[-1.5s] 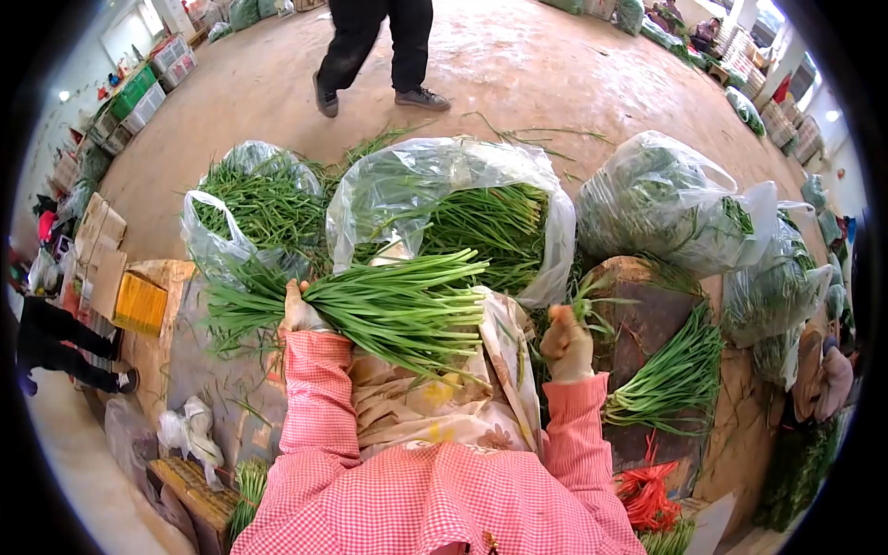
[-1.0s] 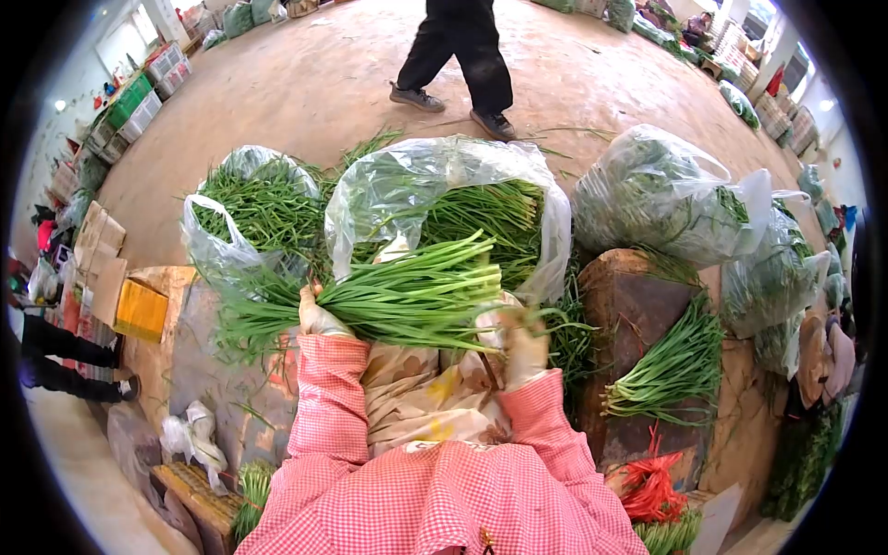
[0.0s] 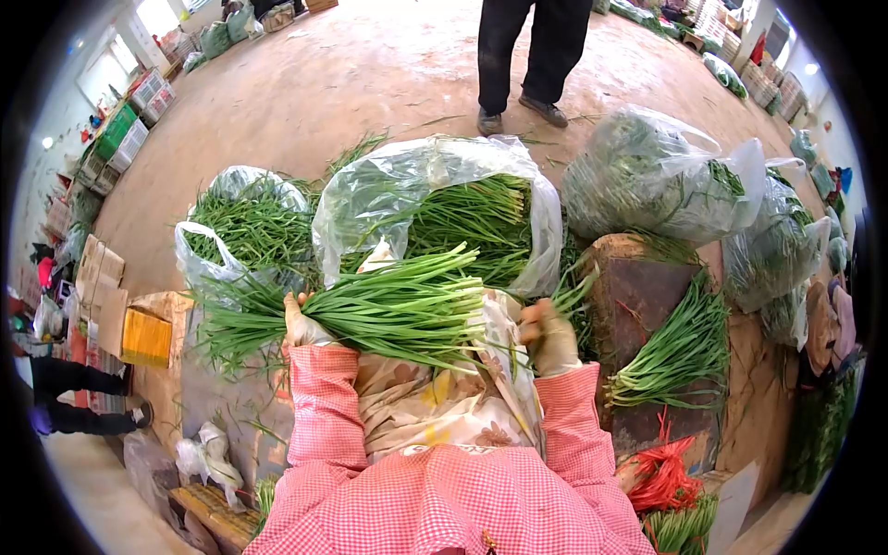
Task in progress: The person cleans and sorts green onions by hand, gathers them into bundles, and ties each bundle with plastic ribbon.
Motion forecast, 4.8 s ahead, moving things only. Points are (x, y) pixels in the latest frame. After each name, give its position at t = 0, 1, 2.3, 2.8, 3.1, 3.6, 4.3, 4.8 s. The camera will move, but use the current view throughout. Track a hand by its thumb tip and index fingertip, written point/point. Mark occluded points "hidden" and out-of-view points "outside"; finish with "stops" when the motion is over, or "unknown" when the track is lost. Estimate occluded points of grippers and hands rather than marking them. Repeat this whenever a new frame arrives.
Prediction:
bunch of green onions: (364, 311) (360, 310) (368, 312) (363, 320) (363, 325) (356, 324) (353, 331) (351, 333)
left hand: (288, 296)/(300, 299) (285, 285)/(300, 291) (304, 286)/(319, 281) (300, 285)/(302, 275) (301, 283)/(305, 272) (297, 283)/(301, 272) (290, 295)/(291, 284) (293, 296)/(294, 284)
right hand: (534, 310)/(522, 317) (537, 294)/(530, 295) (560, 288)/(564, 279) (537, 292)/(533, 295) (471, 341)/(470, 322) (568, 307)/(557, 316) (559, 284)/(552, 290) (511, 313)/(509, 314)

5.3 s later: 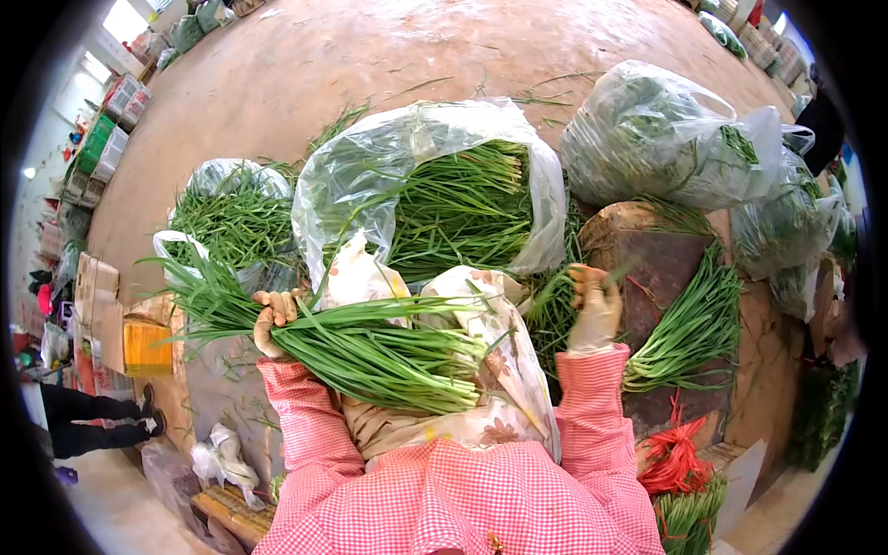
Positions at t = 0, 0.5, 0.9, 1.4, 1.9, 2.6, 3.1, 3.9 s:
bunch of green onions: (340, 344) (340, 344) (334, 345) (328, 350) (332, 353) (336, 355) (315, 357) (311, 357)
left hand: (266, 311)/(267, 299) (265, 314)/(266, 299) (265, 316)/(264, 304) (260, 322)/(259, 310) (253, 327)/(250, 312) (258, 332)/(254, 323) (259, 350)/(254, 326) (229, 347)/(228, 335)
right hand: (582, 268)/(567, 277) (551, 313)/(545, 320) (493, 356)/(489, 355) (521, 346)/(527, 341) (442, 346)/(433, 308) (423, 355)/(431, 349) (573, 279)/(562, 276) (592, 333)/(591, 323)

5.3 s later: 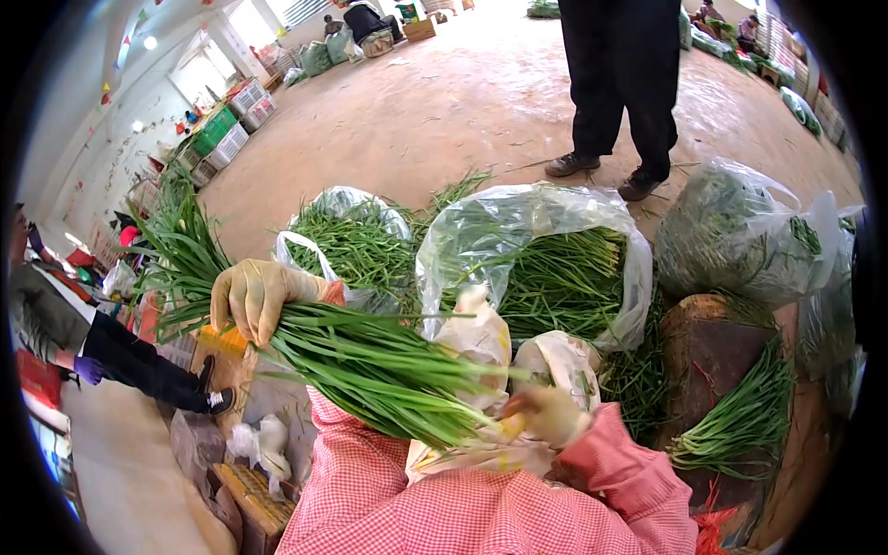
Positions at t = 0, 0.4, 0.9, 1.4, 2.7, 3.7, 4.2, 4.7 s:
bunch of green onions: (326, 347) (338, 361) (355, 370) (376, 343) (749, 410) (757, 396) (759, 380) (747, 383)
left hand: (218, 321)/(218, 328) (248, 332)/(248, 339) (266, 325)/(264, 333) (276, 276)/(272, 281) (721, 370)/(713, 331) (707, 459)/(710, 389) (704, 455)/(731, 406) (691, 442)/(703, 404)
right hand: (521, 405)/(511, 399) (450, 369)/(443, 351) (524, 331)/(535, 325) (550, 389)/(461, 349) (701, 403)/(698, 392) (747, 398)/(758, 392) (763, 398)/(760, 401) (692, 380)/(696, 361)

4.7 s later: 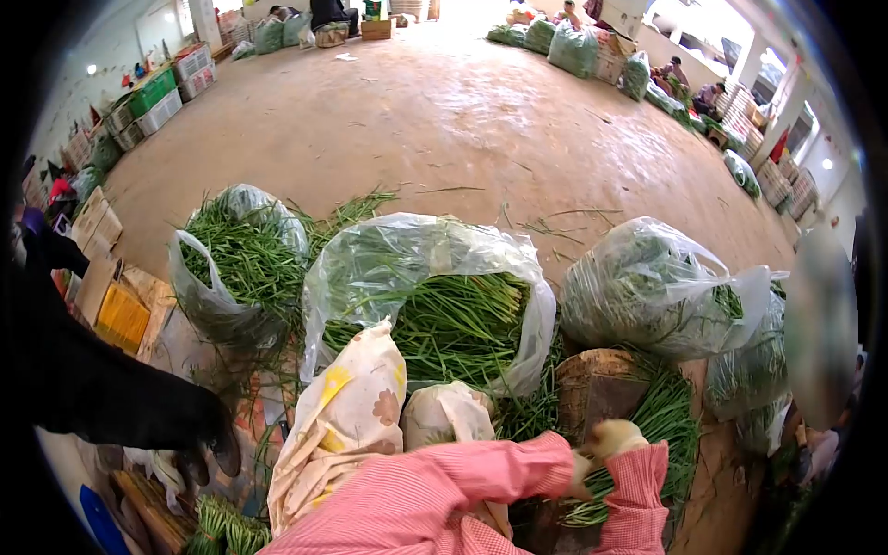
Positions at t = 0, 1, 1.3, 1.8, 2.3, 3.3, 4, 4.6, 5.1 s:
bunch of green onions: hidden (460, 296) (442, 275) (405, 276) (377, 336) (745, 389) (402, 370) (285, 389) (280, 386)
left hand: (586, 499)/(600, 461) (474, 340)/(472, 312) (481, 275)/(484, 304) (404, 269)/(430, 268) (431, 393)/(446, 398) (667, 457)/(707, 381) (404, 367)/(423, 325) (236, 349)/(238, 336) (234, 351)/(232, 340)
right hand: (588, 441)/(593, 422) (497, 310)/(500, 299) (491, 291)/(491, 286) (454, 332)/(462, 296) (444, 352)/(420, 348) (647, 430)/(660, 401) (467, 466)/(483, 367) (514, 434)/(500, 436) (426, 433)/(422, 421)

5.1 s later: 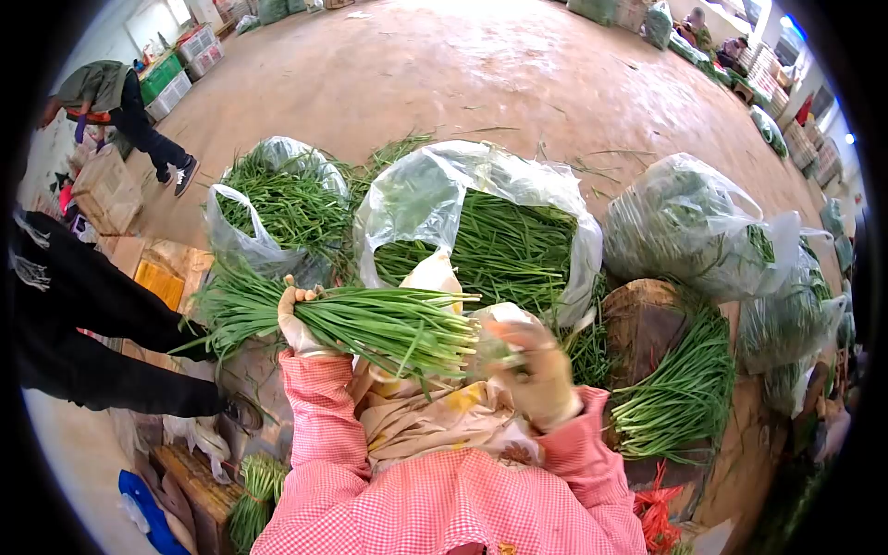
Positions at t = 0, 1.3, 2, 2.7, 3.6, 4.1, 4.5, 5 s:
bunch of green onions: (340, 319) (329, 331) (317, 331) (334, 318) (337, 325) (320, 321) (279, 330) (227, 356)
left hand: (290, 288)/(287, 277) (277, 314)/(271, 276) (277, 313)/(268, 286) (298, 287)/(297, 265) (286, 298)/(281, 277) (228, 296)/(213, 271) (186, 293)/(157, 282) (141, 320)/(121, 333)
right hand: (509, 344)/(506, 331) (483, 329)/(477, 338) (485, 335)/(473, 338) (423, 342)/(417, 327) (521, 324)/(511, 327) (523, 379)/(524, 360) (363, 448)/(334, 290) (585, 329)/(576, 318)

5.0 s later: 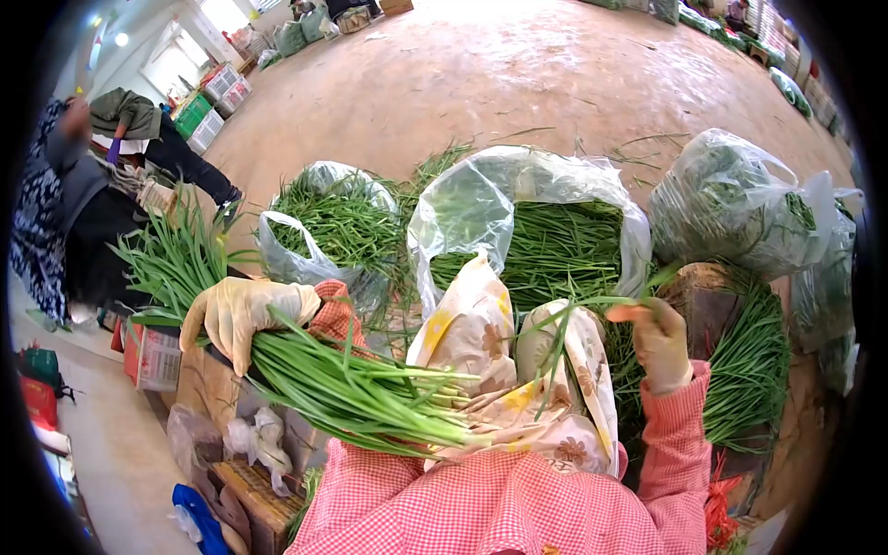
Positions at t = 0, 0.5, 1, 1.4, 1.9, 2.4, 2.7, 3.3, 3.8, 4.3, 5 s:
bunch of green onions: (291, 364) (300, 370) (300, 385) (302, 382) (298, 381) (309, 368) (309, 364) (248, 332) (365, 243) (354, 253) (682, 229)
left hand: (205, 334)/(184, 346) (207, 348)/(190, 364) (213, 357)/(197, 375) (223, 367)/(199, 380) (221, 367)/(197, 380) (237, 361)/(218, 378) (229, 346)/(208, 366) (301, 393)/(284, 416) (320, 244)/(302, 219) (302, 296)/(297, 273) (740, 369)/(732, 282)
right hand: (637, 315)/(628, 304) (512, 401)/(498, 389) (480, 373)/(474, 364) (437, 415)/(458, 403) (451, 399)/(447, 387) (498, 373)/(500, 360) (627, 347)/(634, 342) (579, 354)/(579, 331) (455, 401)/(459, 350) (492, 268)/(490, 243) (668, 375)/(702, 338)

